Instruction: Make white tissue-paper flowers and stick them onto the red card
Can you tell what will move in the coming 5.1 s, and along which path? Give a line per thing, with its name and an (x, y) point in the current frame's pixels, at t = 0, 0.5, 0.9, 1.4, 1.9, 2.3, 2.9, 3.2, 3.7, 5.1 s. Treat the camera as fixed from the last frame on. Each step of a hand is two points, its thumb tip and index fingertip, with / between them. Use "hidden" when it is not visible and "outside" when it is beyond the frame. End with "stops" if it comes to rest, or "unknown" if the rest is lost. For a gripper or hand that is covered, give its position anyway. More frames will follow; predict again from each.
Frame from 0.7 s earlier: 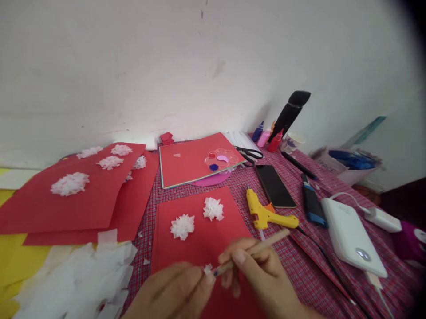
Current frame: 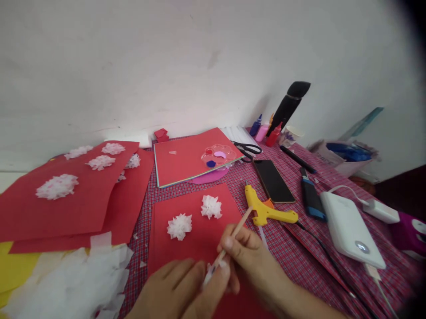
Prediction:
thin wooden stick: (232, 237) (252, 203) (243, 204) (238, 206) (244, 208) (227, 224) (225, 226) (224, 227) (223, 228) (234, 256)
small white tissue-paper square: (208, 274) (217, 206) (215, 205) (214, 205) hidden hidden hidden hidden hidden hidden
small white tissue-paper square: hidden hidden hidden hidden hidden hidden hidden hidden outside (175, 261)
left hand: (202, 282)/(223, 263) (209, 211)/(210, 211) (210, 204)/(204, 207) (210, 203)/(205, 206) (187, 205)/(189, 206) outside outside outside outside (179, 269)/(183, 272)
right hand: (225, 231)/(225, 245) (237, 203)/(230, 206) (230, 206)/(220, 211) (225, 208)/(218, 216) (237, 210)/(232, 216) (216, 232)/(210, 236) (212, 234)/(209, 239) (212, 235)/(209, 240) (209, 236)/(207, 244) (215, 263)/(202, 263)

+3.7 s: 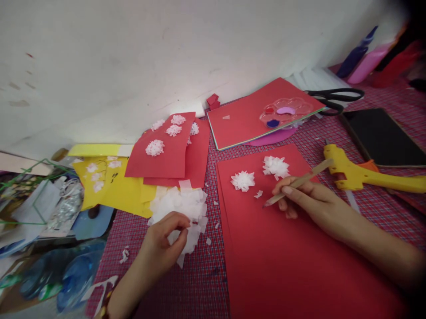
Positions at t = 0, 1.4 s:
thin wooden stick: (300, 182) (326, 199)
small white tissue-paper square: (188, 229) (250, 200)
left hand: (186, 229)/(191, 233) (255, 205)/(257, 209)
right hand: (282, 187)/(277, 195) (300, 203)/(284, 201)

